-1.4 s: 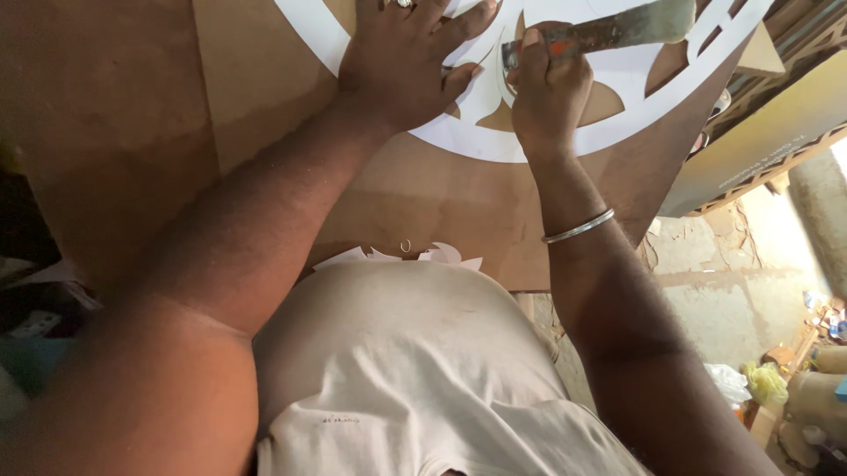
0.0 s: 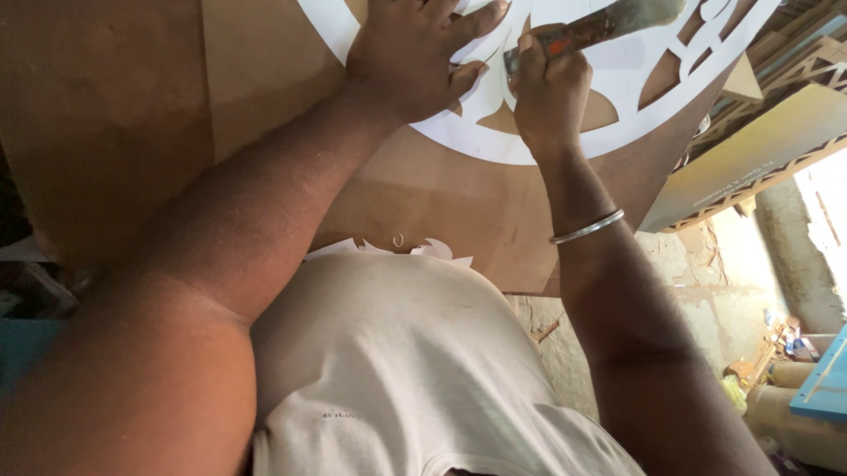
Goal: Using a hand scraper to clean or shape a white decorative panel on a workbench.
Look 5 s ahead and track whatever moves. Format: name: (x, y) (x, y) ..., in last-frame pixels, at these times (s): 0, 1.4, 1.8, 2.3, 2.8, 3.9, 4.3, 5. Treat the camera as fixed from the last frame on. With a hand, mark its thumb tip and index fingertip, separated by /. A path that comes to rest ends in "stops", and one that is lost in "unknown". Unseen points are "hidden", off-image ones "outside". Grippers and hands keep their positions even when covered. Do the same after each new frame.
metal hand scraper blade: (593, 29) (594, 52) (590, 50) (589, 48) (590, 20) (570, 41) (583, 91) (556, 107)
round white decorative cutout panel: (516, 37) (533, 24) (533, 23) (532, 23) (533, 21) (535, 21) outside outside
left hand: (482, 71)/(492, 2) (476, 75)/(495, 14) (473, 74)/(487, 12) (471, 77)/(488, 14) (472, 77)/(488, 12) (471, 76)/(489, 14) (474, 95)/(490, 55) (468, 112)/(472, 101)
right hand: (530, 39)/(516, 71) (528, 56)/(517, 69) (526, 48)/(518, 50) (526, 43)/(518, 48) (520, 37)/(511, 61) (513, 72)/(511, 81) (522, 83)/(521, 82) (507, 88)/(504, 85)

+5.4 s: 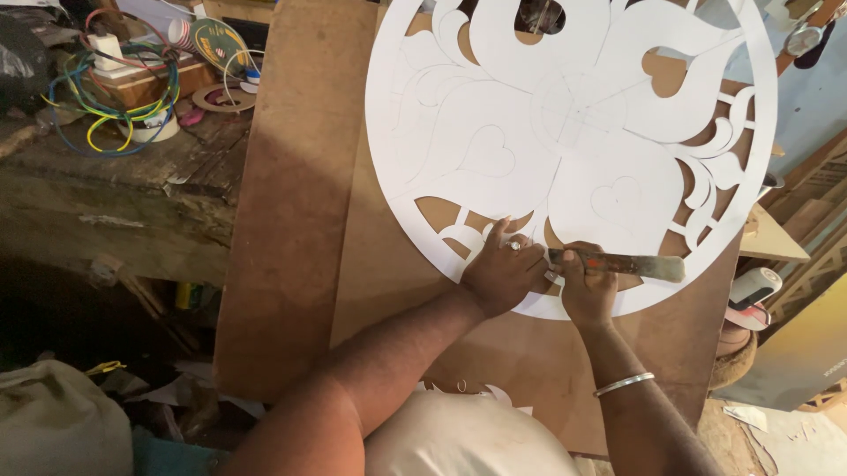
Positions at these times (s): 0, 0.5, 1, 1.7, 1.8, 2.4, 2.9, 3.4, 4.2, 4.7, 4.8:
metal hand scraper blade: (615, 263) (617, 264) (615, 263) (613, 265) (612, 265) (614, 266) (615, 265) (626, 266) (636, 268) (651, 265) (654, 265)
round white decorative cutout panel: (570, 126) (575, 126) (571, 143) (576, 138) (576, 137) (579, 132) (573, 161) (571, 179) (564, 199) stops
left hand: (536, 271)/(541, 261) (532, 269)/(536, 257) (525, 320)/(540, 302) (536, 299)/(536, 251) (537, 298)/(536, 250) (538, 302)/(538, 260) (536, 303)/(535, 266) (537, 303)/(535, 272) (516, 302)/(508, 261) (513, 310)/(512, 275) (513, 311)/(512, 277)
right hand: (569, 251)/(566, 250) (569, 251)/(568, 250) (568, 253)/(567, 250) (566, 253)/(565, 250) (566, 254)/(565, 249) (566, 254)/(566, 250) (567, 254)/(568, 251) (575, 251)/(575, 249) (587, 255)/(584, 251) (614, 253)/(604, 248) (619, 253)/(607, 248)

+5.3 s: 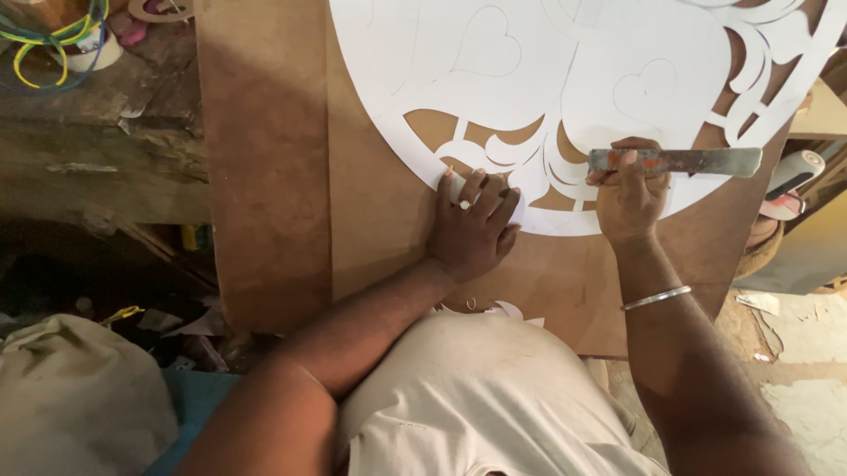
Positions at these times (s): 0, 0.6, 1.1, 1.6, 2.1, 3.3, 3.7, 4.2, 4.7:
metal hand scraper blade: (674, 161) (672, 163) (658, 168) (657, 170) stops
round white decorative cutout panel: (576, 79) (582, 70) (573, 73) (573, 72) (573, 69) (576, 60) (577, 58) (577, 48) (580, 32)
right hand: (633, 153)/(619, 146) (630, 154)/(617, 149) (609, 159)/(602, 154) (603, 162)/(596, 157) stops

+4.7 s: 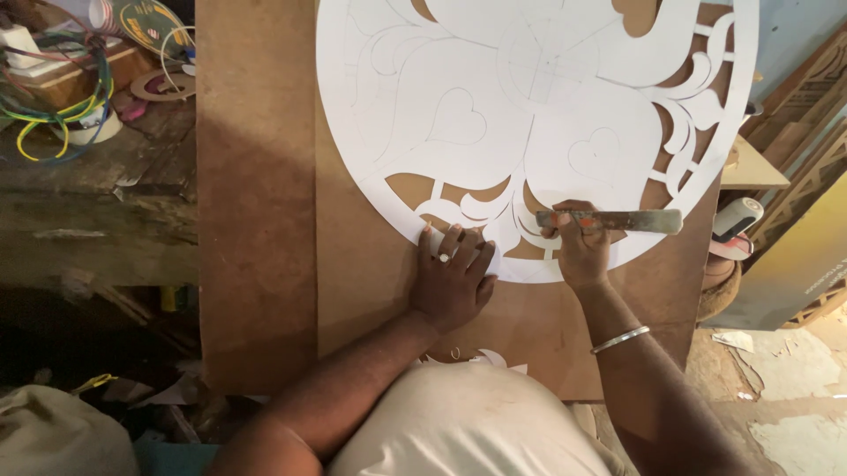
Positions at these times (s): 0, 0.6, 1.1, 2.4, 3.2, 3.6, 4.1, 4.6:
metal hand scraper blade: (609, 221) (607, 225) (604, 232) (624, 264) (653, 263) (667, 260) (598, 247) (689, 250)
round white decorative cutout panel: (537, 103) (540, 100) (544, 99) (567, 104) (587, 142) (602, 177) (633, 152) (641, 118)
left hand: (493, 279)/(490, 243) (493, 281)/(489, 245) (459, 253)/(450, 212) (414, 212)/(379, 168) (438, 242)/(402, 175) (461, 234)/(431, 159) (483, 237)/(456, 165) (481, 233)/(453, 171)
right hand: (561, 213)/(557, 208) (561, 219)/(555, 212) (558, 223)/(553, 215) (611, 232)/(616, 218) (644, 233)/(647, 219) (638, 226)/(640, 216) (578, 214)/(576, 196) (647, 228)/(657, 210)

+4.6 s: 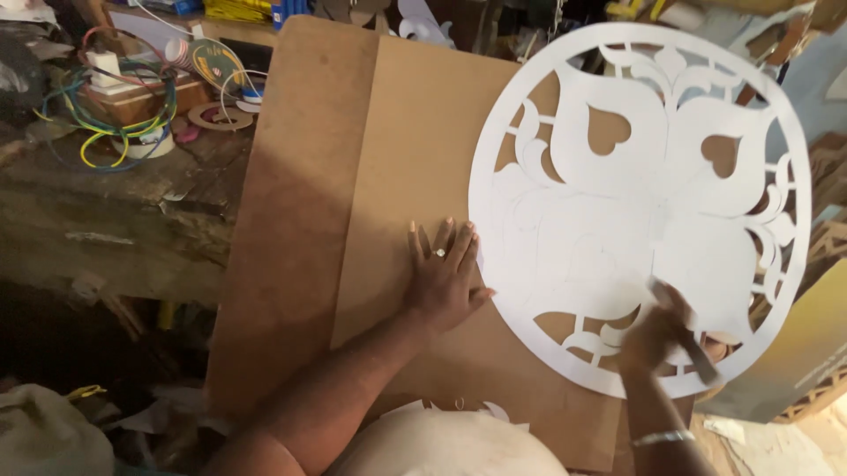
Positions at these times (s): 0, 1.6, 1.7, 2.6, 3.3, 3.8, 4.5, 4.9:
metal hand scraper blade: (683, 333) hidden (819, 123) (623, 267) (618, 277) (604, 253) (599, 244) (592, 240)
round white decorative cutout panel: (643, 209) (586, 110) (544, 115) (506, 229) (491, 250) stops
left hand: (492, 294)/(472, 234) (474, 313)/(453, 259) (477, 316)/(455, 262) (507, 361)/(504, 305) (506, 304)/(508, 258) stops

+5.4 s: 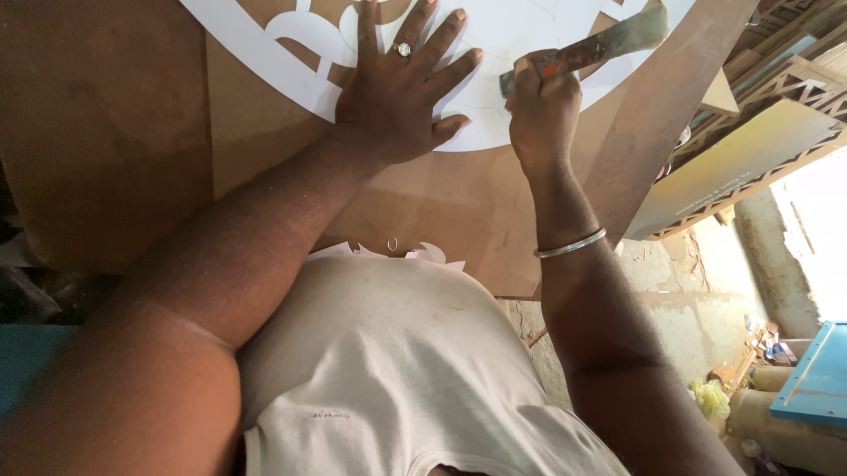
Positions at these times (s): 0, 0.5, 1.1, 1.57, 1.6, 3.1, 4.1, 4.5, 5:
metal hand scraper blade: (585, 53) (578, 56) (590, 50) (587, 28) (586, 27) (585, 60) (569, 55) (556, 51) (564, 49)
round white decorative cutout panel: (450, 46) (448, 43) (451, 40) (451, 46) (450, 46) (456, 56) (457, 62) stops
left hand: (464, 123)/(470, 57) (463, 124)/(472, 57) (466, 124)/(474, 59) (462, 126)/(473, 58) (462, 126)/(473, 58) (465, 145)/(483, 80) stops
right hand: (526, 66)/(516, 88) (523, 74)/(512, 102) (529, 50)/(518, 55) (525, 45)/(514, 64) (524, 45)/(513, 65) (515, 73)/(515, 73) (512, 75)/(513, 78) (515, 71)/(516, 71) (515, 70)/(520, 73)

